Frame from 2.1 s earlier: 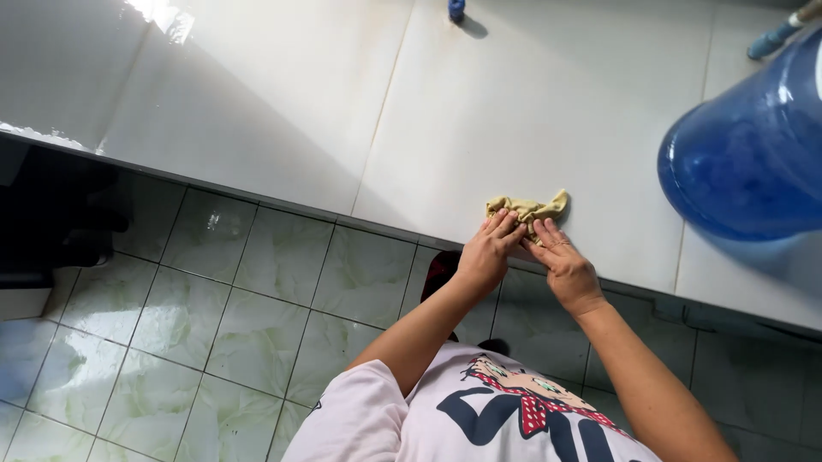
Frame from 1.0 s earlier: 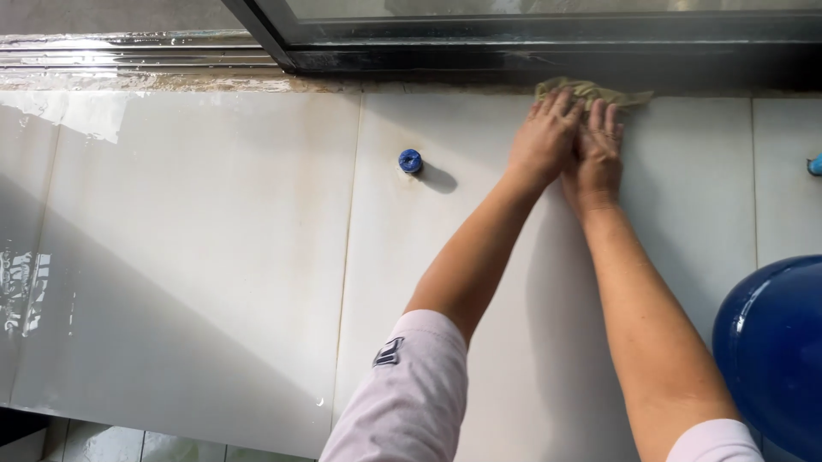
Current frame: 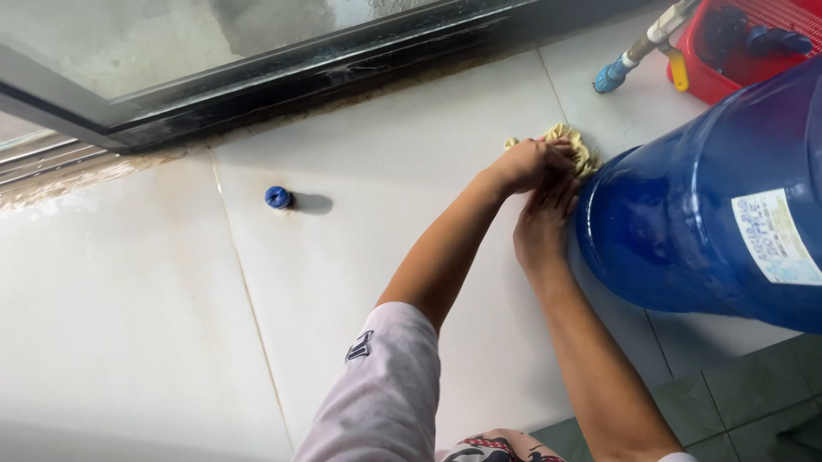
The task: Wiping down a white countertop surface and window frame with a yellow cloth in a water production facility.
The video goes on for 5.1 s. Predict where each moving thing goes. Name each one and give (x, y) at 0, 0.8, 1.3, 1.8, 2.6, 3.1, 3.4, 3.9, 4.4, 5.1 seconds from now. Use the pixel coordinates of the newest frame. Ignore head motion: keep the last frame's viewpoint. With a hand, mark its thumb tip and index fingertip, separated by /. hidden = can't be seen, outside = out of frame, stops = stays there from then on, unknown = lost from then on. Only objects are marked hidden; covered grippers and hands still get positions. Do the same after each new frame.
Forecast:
yellow cloth: (560, 149) (394, 431) (418, 337) (404, 119) (367, 328) (232, 417) (146, 389) (103, 368) outside outside
left hand: (555, 174)/(574, 170) (380, 438)/(358, 416) (405, 395)/(389, 349) (394, 137)/(382, 108) (348, 372)/(333, 342) outside/(202, 443) (142, 433)/(122, 414) (94, 398)/(74, 375) outside outside
right hand: (533, 203)/(556, 169) (425, 403)/(378, 399) (410, 370)/(396, 334) (403, 152)/(394, 108) (355, 362)/(340, 331) outside/(208, 435) (152, 439)/(119, 415) (96, 419)/(71, 383) outside outside

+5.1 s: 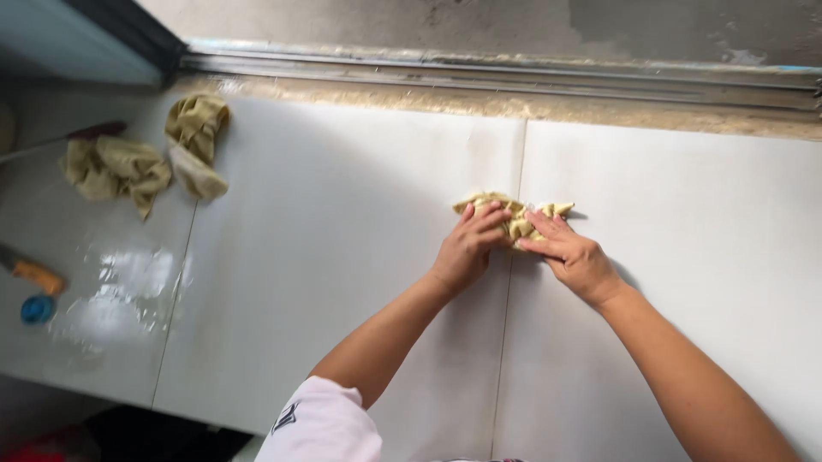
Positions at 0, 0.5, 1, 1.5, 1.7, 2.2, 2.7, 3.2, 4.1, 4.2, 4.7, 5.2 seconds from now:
yellow cloth: (514, 218) (568, 89) (580, 80) (578, 64) (580, 72) (584, 89) (598, 101) (774, 384) (771, 316) (770, 259) (803, 299) outside
left hand: (488, 244)/(510, 242) (567, 59)/(567, 28) (569, 89)/(576, 61) (565, 67)/(570, 61) (569, 73)/(573, 67) (575, 100)/(574, 96) (584, 105)/(586, 97) (740, 343)/(742, 336) (766, 363)/(799, 340) (767, 305)/(799, 282) (807, 344)/outside outside
right hand: (543, 246)/(521, 235) (583, 77)/(599, 33) (585, 92)/(577, 55) (585, 63)/(577, 45) (592, 68)/(581, 51) (597, 100)/(581, 82) (618, 93)/(611, 74) outside (776, 318)/(799, 286) (781, 260)/(802, 230) outside outside

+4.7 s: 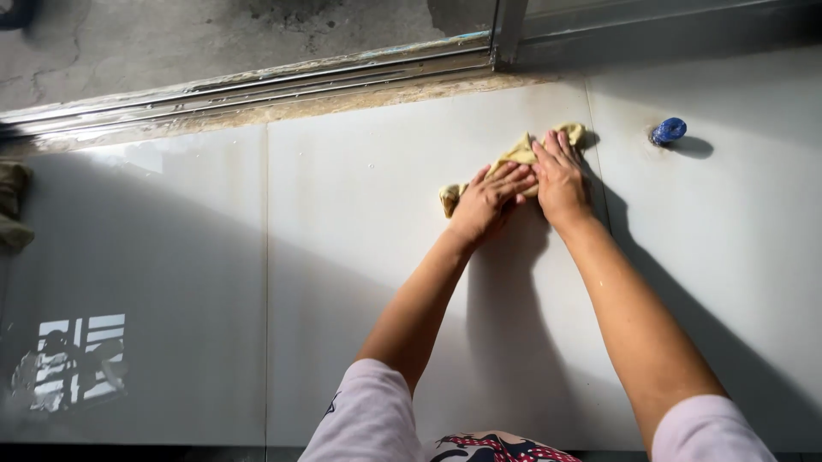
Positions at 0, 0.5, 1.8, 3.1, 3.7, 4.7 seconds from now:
yellow cloth: (516, 164) (550, 380) (779, 432) (637, 395) (588, 203) (567, 367)
left hand: (521, 198)/(533, 178) (565, 411)/(569, 396) (749, 387)/(744, 383) (584, 358)/(578, 330) (578, 219)/(566, 182) (552, 413)/(558, 386)
right hand: (538, 162)/(534, 142) (584, 389)/(579, 362) (794, 406)/(784, 386) (684, 372)/(694, 337) (592, 232)/(608, 195) (596, 424)/(585, 389)

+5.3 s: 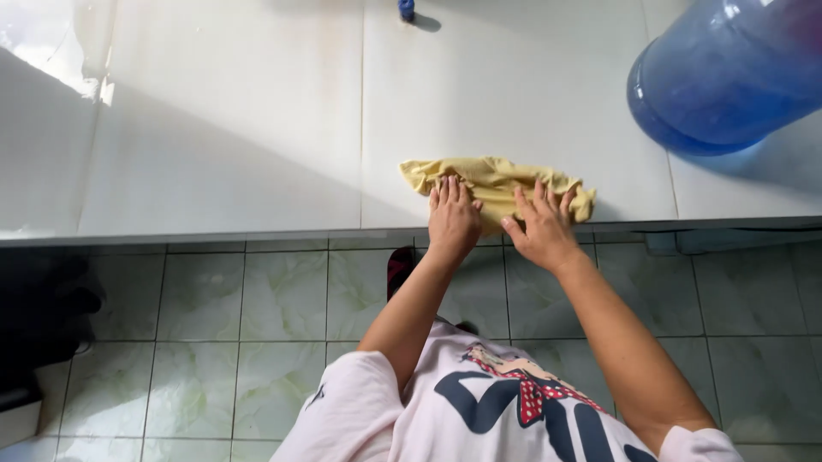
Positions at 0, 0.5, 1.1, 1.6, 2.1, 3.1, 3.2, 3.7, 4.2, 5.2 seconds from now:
yellow cloth: (498, 187) (530, 97) (523, 15) (506, 106) (512, 153) (555, 68) (565, 109) (551, 204) (611, 33) (536, 166)
left hand: (478, 201)/(460, 180) (523, 95)/(501, 65) (516, 12)/outside (505, 145)/(479, 112) (503, 164)/(485, 132) (562, 105)/(549, 68) (571, 153)/(559, 113) (554, 226)/(551, 187) (598, 28)/outside (530, 209)/(525, 169)
right hand: (510, 215)/(522, 183) (530, 107)/(540, 80) (521, 19)/outside (518, 155)/(536, 115) (510, 195)/(508, 160) (566, 129)/(578, 78) (572, 177)/(586, 125) (556, 251)/(561, 215) (591, 45)/(622, 26) (538, 219)/(550, 179)

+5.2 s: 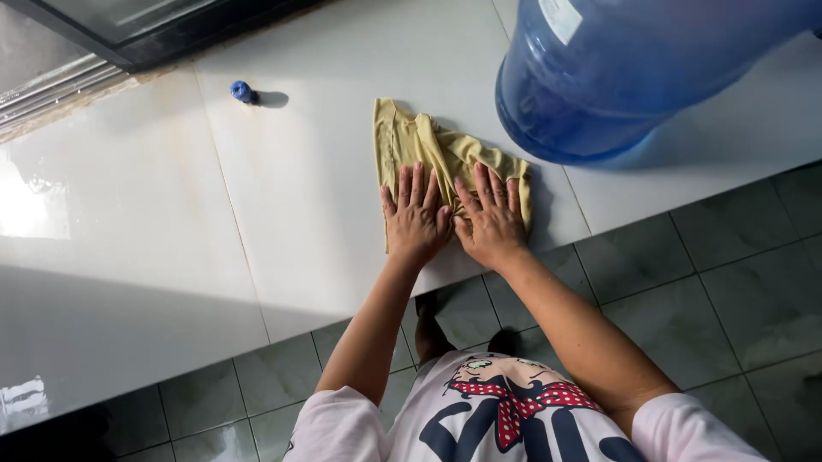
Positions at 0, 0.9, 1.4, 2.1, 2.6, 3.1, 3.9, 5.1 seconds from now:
yellow cloth: (443, 167) (701, 171) (743, 97) (750, 1) (725, 28) (698, 24) (705, 23) outside
left hand: (448, 209)/(434, 171) (706, 208)/(703, 170) (757, 124)/(739, 93) (748, 15)/outside (726, 55)/(708, 26) (708, 10)/outside (728, 61)/(704, 31) (754, 33)/outside
right hand: (457, 218)/(458, 177) (705, 192)/(718, 153) (738, 116)/(743, 75) (755, 21)/outside (747, 36)/(730, 25) outside (778, 36)/(785, 8) outside

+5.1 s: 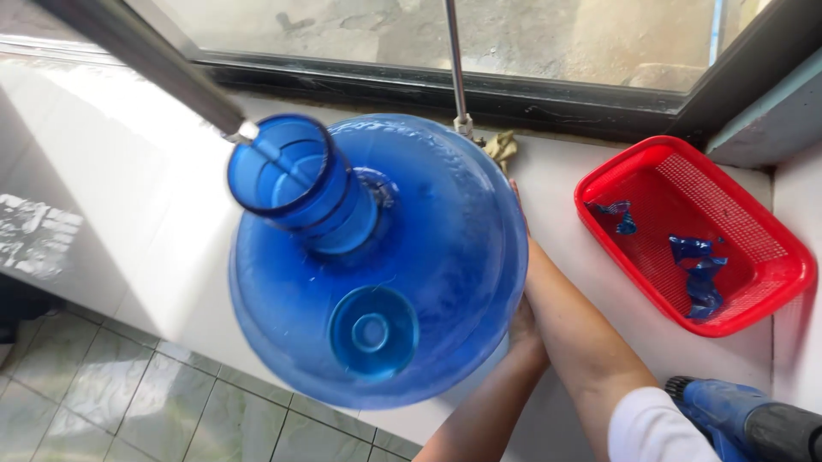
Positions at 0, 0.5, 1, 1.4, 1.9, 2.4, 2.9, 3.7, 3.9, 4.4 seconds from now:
yellow cloth: (498, 151) (516, 348) (571, 395) (509, 455) (436, 441) outside (583, 449) outside outside (607, 376)
blue and black heat gun: (742, 418) (742, 418) (742, 418) (742, 418) (742, 418) (742, 418) (734, 459) outside outside outside
left hand: (565, 317)/(545, 270) (554, 443)/(537, 389) outside outside outside outside outside/(596, 422) outside outside (646, 408)/(641, 352)
right hand: (477, 207)/(477, 178) (493, 316)/(497, 281) (555, 402)/(608, 382) (463, 450)/(513, 443) (418, 452)/(434, 435) outside outside outside outside outside

